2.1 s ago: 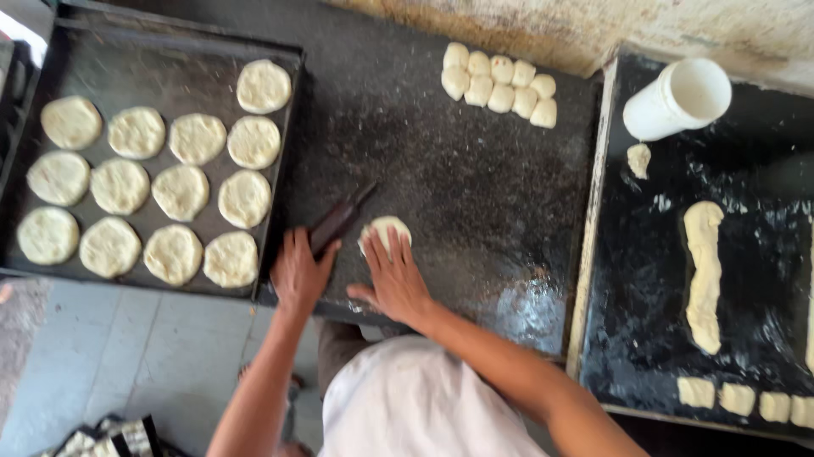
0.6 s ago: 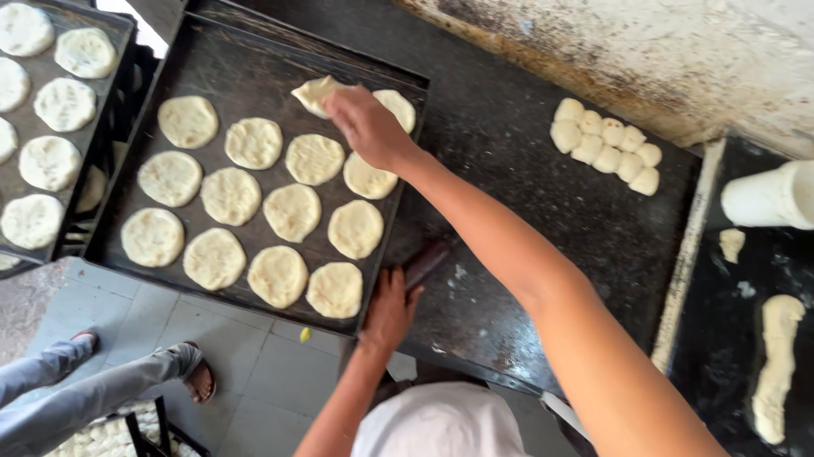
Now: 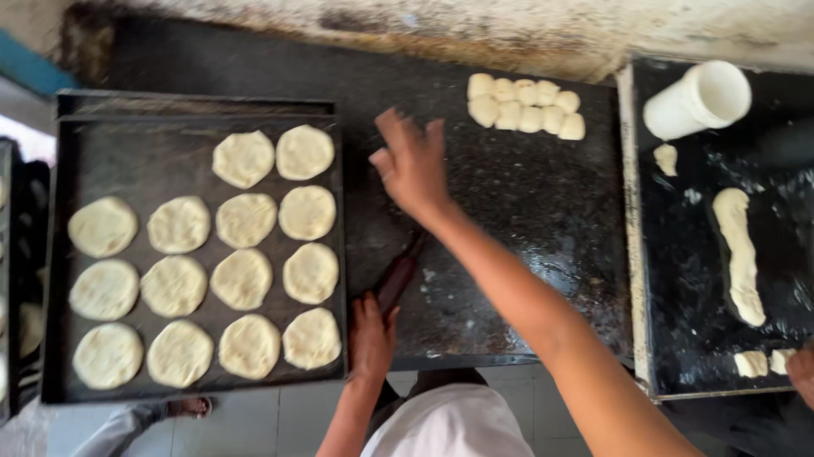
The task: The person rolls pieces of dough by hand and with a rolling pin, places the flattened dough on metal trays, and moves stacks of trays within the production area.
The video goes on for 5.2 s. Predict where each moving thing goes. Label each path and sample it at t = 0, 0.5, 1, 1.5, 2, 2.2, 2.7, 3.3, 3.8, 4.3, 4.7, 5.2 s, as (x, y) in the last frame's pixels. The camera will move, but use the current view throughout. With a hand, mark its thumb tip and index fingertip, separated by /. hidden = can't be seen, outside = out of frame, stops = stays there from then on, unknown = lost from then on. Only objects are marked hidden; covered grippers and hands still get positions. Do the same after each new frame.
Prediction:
dark wooden rolling pin: (396, 279) (393, 273) (393, 278) (447, 265) (470, 302) (399, 263) (403, 271) (405, 298) (417, 281) (408, 278) (408, 273) (448, 247)
piece of pale dough: (483, 110) (480, 251) (445, 270) (468, 273) (467, 271) (451, 259) (268, 205) (206, 150) stops
piece of pale dough: (481, 86) (481, 86) (481, 86) (481, 86) (481, 86) (481, 86) (481, 86) (481, 86) (495, 100) (447, 216) (463, 272) (453, 271)
left hand: (396, 310)/(370, 295) (401, 296)/(370, 288) (402, 302)/(371, 296) (444, 289)/(415, 274) (466, 312)/(445, 281) (410, 287)/(382, 280) (406, 297)/(380, 287) (412, 303)/(388, 286) (418, 299)/(388, 288) (414, 299)/(385, 292) (418, 289)/(386, 286) (452, 256)/(415, 244)
right hand: (383, 157)/(387, 126) (495, 262)/(487, 254) (456, 277)/(444, 246) (484, 254)/(479, 239) (486, 246)/(484, 234) (450, 246)/(455, 235) (299, 182)/(285, 194) (227, 190)/(211, 167) (511, 118)/(503, 96) (461, 232)/(449, 219) (451, 326)/(455, 266) (463, 208)/(459, 206)

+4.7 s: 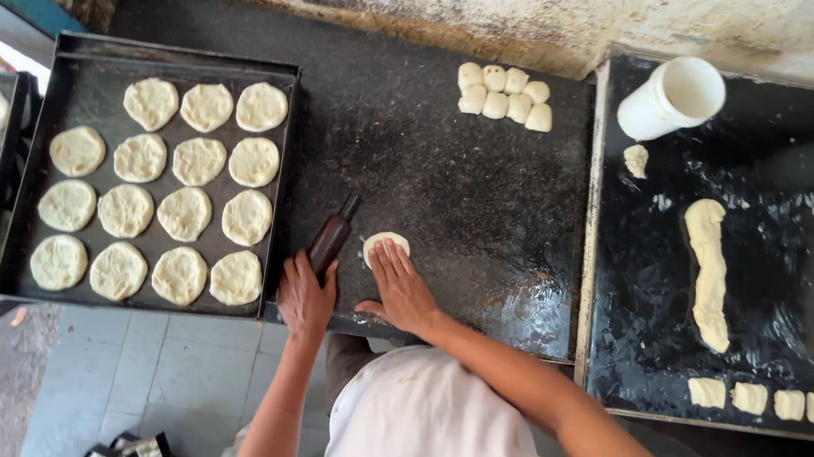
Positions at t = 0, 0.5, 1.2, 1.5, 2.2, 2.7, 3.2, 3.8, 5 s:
dark wooden rolling pin: (327, 242) (372, 223) (325, 237) (345, 248) (351, 270) (369, 253) (346, 276) (343, 277) (347, 245)
black metal tray of dough rounds: (153, 178) (153, 178) (153, 178) (153, 178) (153, 178) (51, 222) outside outside outside
piece of pale dough: (206, 107) (206, 107) (206, 107) (206, 107) (206, 107) (176, 124) outside hidden hidden
piece of pale dough: (150, 103) (150, 103) (150, 103) (150, 103) (150, 103) (104, 103) outside hidden hidden
piece of pale dough: (385, 250) (384, 251) (360, 262) (50, 102) (93, 104) (10, 84) outside hidden hidden
piece of pale dough: (472, 99) (472, 99) (472, 99) (472, 99) (472, 99) (472, 99) (472, 99) (472, 99) (419, 196)
left hand: (334, 259)/(303, 251) (371, 231)/(340, 216) (334, 268)/(314, 242) (345, 271)/(321, 251) (236, 290)/(185, 327) outside/(26, 317) outside (211, 289)/(175, 267) (348, 276)/(323, 250)
right hand: (350, 296)/(365, 239) (393, 187)/(392, 185) (323, 253)/(326, 252) (64, 110)/(60, 111) (353, 270)/(357, 248) (373, 254)/(373, 234) (342, 262)/(348, 250) (347, 256)/(359, 233) (429, 205)/(417, 193)

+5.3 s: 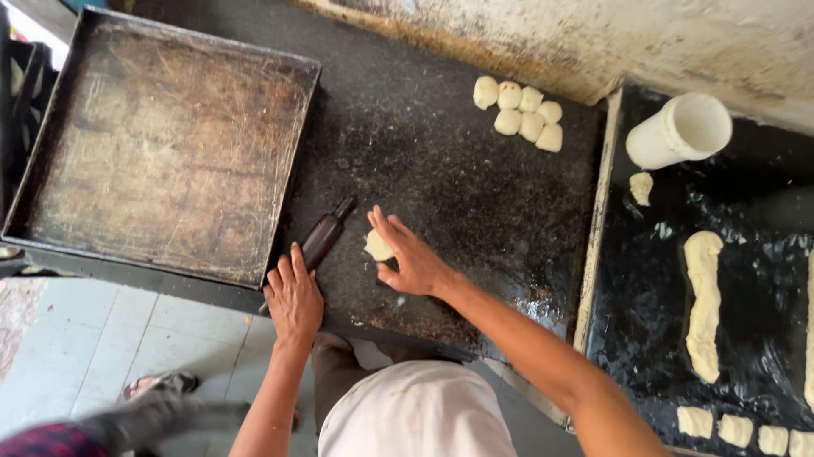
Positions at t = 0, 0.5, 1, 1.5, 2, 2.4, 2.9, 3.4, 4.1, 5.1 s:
dark wooden rolling pin: (317, 242) (367, 228) (381, 280) (325, 247) (331, 246) (320, 249) (329, 227) (334, 225) (355, 216) (311, 256)
piece of pale dough: (380, 244) (386, 243) (387, 248) (378, 270) (235, 253) stops
piece of pale dough: (485, 91) (485, 91) (485, 91) (485, 91) (485, 91) (485, 91) (458, 82) (403, 220) (374, 248) (327, 257)
left hand: (311, 271)/(291, 243) (360, 249)/(346, 221) (372, 287)/(357, 251) (326, 269)/(302, 250) (321, 278)/(307, 261) (325, 269)/(303, 250) (326, 256)/(302, 232) (333, 251)/(310, 227) (355, 243)/(332, 224) (324, 277)/(306, 258)
right hand: (379, 266)/(379, 215) (402, 212)/(399, 197) (410, 231)/(408, 214) (341, 264)/(345, 264) (240, 213)/(240, 222) (312, 213)/(313, 197) (461, 97)/(454, 73) (405, 235)/(400, 212) (371, 236)/(379, 227) (313, 238)/(314, 237)

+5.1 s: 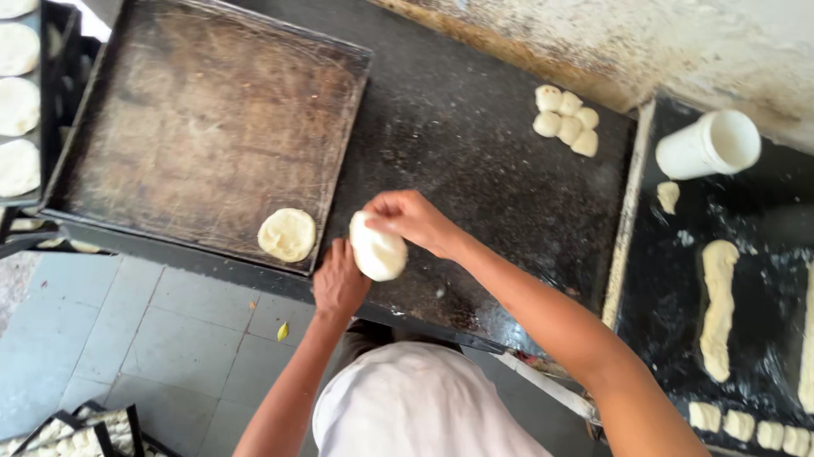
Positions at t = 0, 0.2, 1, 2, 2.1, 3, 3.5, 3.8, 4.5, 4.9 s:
dark wooden rolling pin: (356, 244) (368, 245) (377, 233) (384, 218) (399, 212) (369, 234) stops
piece of pale dough: (378, 246) (291, 173) (301, 182) stops
piece of pale dough: (547, 124) (547, 124) (535, 106) (431, 245) (423, 241) (416, 251) (306, 118) (314, 128) stops
piece of pale dough with red specks: (548, 98) (548, 98) (548, 98) (548, 98) (548, 98) (548, 98) (548, 98) (548, 98) (481, 166) (431, 195)
left hand: (368, 266)/(352, 245) (371, 261)/(349, 237) (375, 256)/(352, 235) (385, 230)/(361, 217) (398, 234)/(378, 214) (370, 250)/(343, 237) stops
right hand: (372, 225)/(371, 225) (295, 195)/(307, 195) (538, 134)/(539, 109) (403, 265)/(418, 228) (426, 234)/(423, 223) (405, 237)/(403, 234) (314, 117)/(317, 127) (319, 147)/(316, 133) (488, 182)/(492, 154) (438, 210)/(426, 194)

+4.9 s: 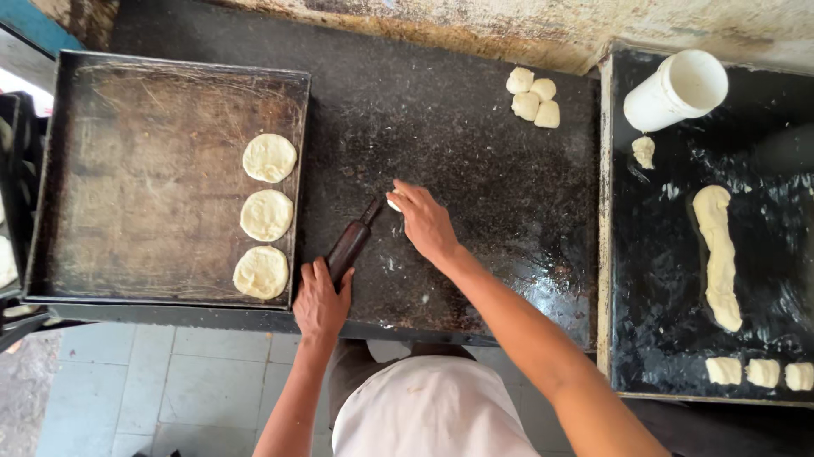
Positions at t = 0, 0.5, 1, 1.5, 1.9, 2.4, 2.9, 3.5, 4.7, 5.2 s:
dark wooden rolling pin: (345, 251) (354, 250) (394, 221) (340, 239) (349, 246) (358, 246) (361, 245) (359, 240) (360, 251) (369, 258)
piece of pale dough with red specks: (397, 201) (405, 266) (407, 255) (398, 260) (269, 102) (289, 94) stops
piece of pale dough: (519, 80) (519, 80) (519, 80) (519, 80) (519, 80) (519, 80) (439, 218) (408, 246) (412, 258) (218, 255)
left hand: (351, 268)/(320, 258) (357, 262)/(330, 255) (398, 234)/(365, 215) (348, 255)/(319, 254) (354, 267)/(324, 255) (363, 264)/(336, 251) (369, 260)/(339, 252) (364, 265)/(335, 251) (364, 270)/(336, 262) (365, 294)/(348, 277)
right hand: (406, 215)/(391, 202) (377, 297)/(382, 252) (411, 191)/(409, 184) (379, 255)/(375, 248) (260, 105)/(269, 120) (490, 88)/(496, 79) (450, 229)/(449, 199) (405, 276)/(409, 227) (393, 250)/(397, 247) (239, 239)/(211, 243)

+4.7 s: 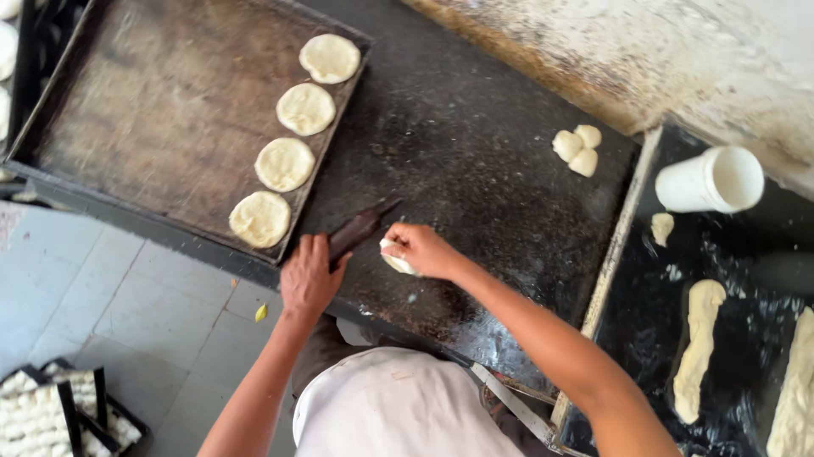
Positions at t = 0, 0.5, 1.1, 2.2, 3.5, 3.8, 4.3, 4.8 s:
dark wooden rolling pin: (351, 235) (357, 243) (355, 240) (357, 230) (357, 227) (349, 244) (362, 236) (367, 229)
piece of pale dough: (398, 256) (209, 194) stops
piece of pale dough: (567, 145) (567, 145) (567, 145) (413, 234) (396, 257) (221, 147) (233, 145) (233, 145)
piece of pale dough: (584, 161) (584, 161) (584, 161) (584, 161) (584, 161) (584, 161) (584, 161) (602, 138)
left hand: (349, 254)/(324, 238) (342, 277)/(330, 255) (348, 263)/(326, 241) (356, 253)/(332, 235) (356, 253)/(332, 228) (358, 258)/(336, 236) (350, 265)/(335, 236) (363, 254)/(338, 233)
right hand: (383, 244)/(387, 241) (235, 186)/(206, 180) (529, 145)/(552, 119) (403, 273)/(417, 219) (378, 242)/(376, 242) (224, 156)/(233, 156) (284, 167)/(277, 161) (606, 151)/(610, 132)

